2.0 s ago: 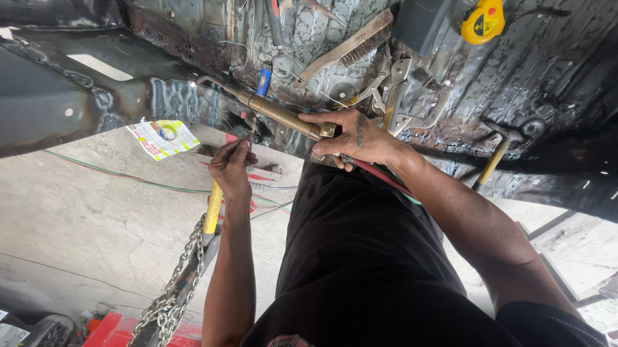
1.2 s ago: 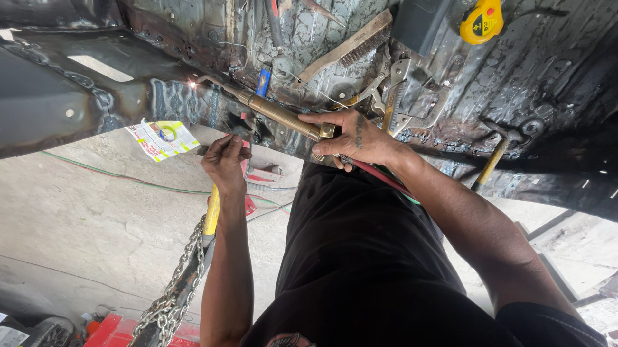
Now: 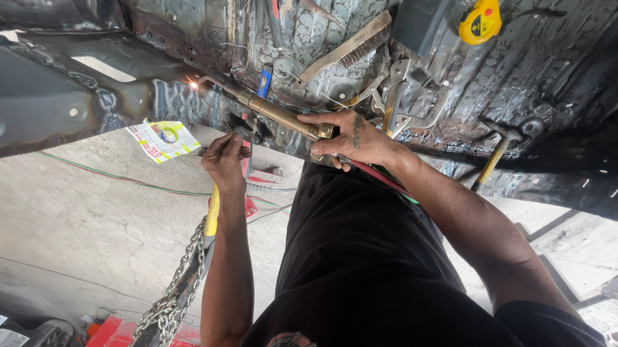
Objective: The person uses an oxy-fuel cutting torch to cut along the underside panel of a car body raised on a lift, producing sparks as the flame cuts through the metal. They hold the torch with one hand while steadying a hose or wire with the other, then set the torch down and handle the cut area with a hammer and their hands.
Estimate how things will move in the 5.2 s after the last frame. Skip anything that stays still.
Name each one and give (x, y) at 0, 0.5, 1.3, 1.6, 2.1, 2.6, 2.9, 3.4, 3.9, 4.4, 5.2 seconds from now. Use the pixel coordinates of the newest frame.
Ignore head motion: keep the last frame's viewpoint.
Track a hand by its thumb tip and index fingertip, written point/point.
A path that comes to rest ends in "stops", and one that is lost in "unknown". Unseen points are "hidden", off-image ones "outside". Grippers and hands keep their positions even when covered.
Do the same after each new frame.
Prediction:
brass oxy-fuel torch: (282, 117) (282, 117) (281, 117) (281, 117) (282, 116) (282, 117) (282, 117) (281, 118) (281, 117) (293, 105) (401, 117)
left hand: (237, 137)/(235, 136) (237, 136)/(236, 135) (237, 135)/(235, 134) (236, 135)/(235, 134) (235, 131)/(234, 131) (235, 132)/(235, 132) (236, 133)/(235, 132) (236, 133)/(235, 132) (235, 132)/(234, 131) (234, 128)/(234, 131) (327, 77)/(325, 82)
right hand: (314, 151)/(301, 117) (314, 151)/(301, 118) (312, 136)/(299, 117) (311, 136)/(299, 119) (311, 136)/(299, 118) (311, 136)/(300, 118) (311, 136)/(300, 119) (311, 136)/(298, 118) (310, 137)/(299, 118) (328, 134)/(316, 110) (446, 184)/(438, 147)

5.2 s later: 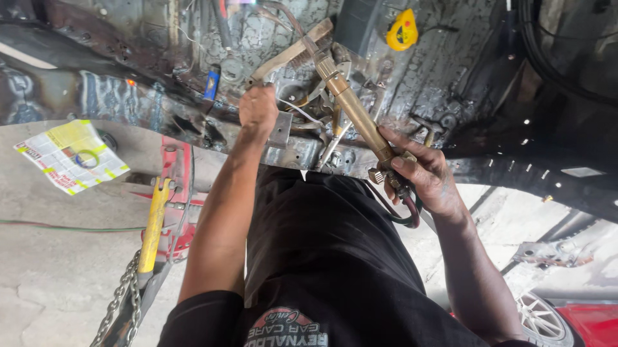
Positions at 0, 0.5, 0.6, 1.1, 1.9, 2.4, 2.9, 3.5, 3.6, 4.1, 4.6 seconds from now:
brass oxy-fuel torch: (351, 108) (349, 99) (334, 101) (305, 130) (291, 156) stops
long bent filler wire: (249, 81) (204, 112) (194, 122) (204, 225) (223, 209) (224, 205) stops
left hand: (273, 84)/(272, 90) (231, 131)/(232, 121) (216, 141)/(217, 132) (213, 230)/(215, 220) (231, 222)/(229, 217) stops
right hand: (397, 163)/(385, 133) (394, 159)/(380, 128) (381, 156)/(368, 126) (362, 170)/(344, 145) (341, 178)/(322, 157) (344, 177)/(324, 157) (339, 178)/(319, 159) (344, 180)/(323, 159) stops

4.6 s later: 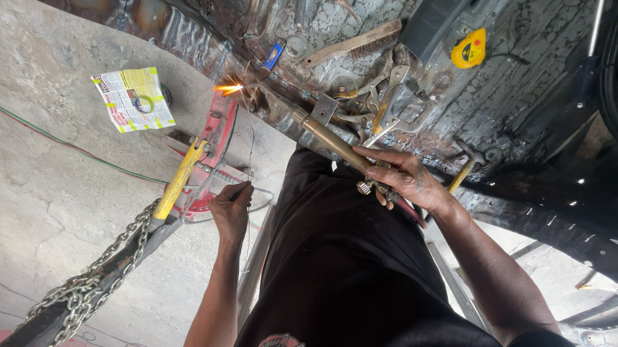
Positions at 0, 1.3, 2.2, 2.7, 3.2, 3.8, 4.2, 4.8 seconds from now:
brass oxy-fuel torch: (329, 138) (337, 113) (287, 70) stops
long bent filler wire: (250, 164) (249, 164) (234, 173) (229, 176) (216, 175) (211, 166) stops
left hand: (250, 187)/(249, 183) (248, 185)/(247, 181) (233, 193)/(233, 190) (225, 196)/(226, 192) (214, 200)/(212, 196) (207, 199)/(207, 196) (198, 201)/(198, 199) (200, 204)/(199, 201)
right hand: (369, 171)/(357, 148) (377, 154)/(366, 129) (318, 91)/(310, 79) (317, 93)/(306, 80) (321, 95)/(310, 81) (321, 104)/(308, 87) stops

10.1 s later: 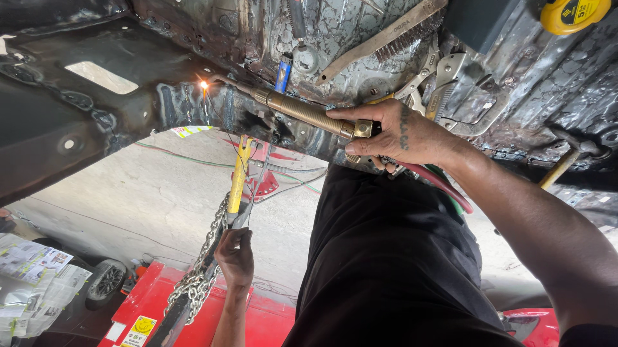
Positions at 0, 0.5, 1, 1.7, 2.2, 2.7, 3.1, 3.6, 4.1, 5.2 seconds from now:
right hand: (348, 152)/(330, 114) (350, 150)/(332, 113) (350, 136)/(331, 113) stops

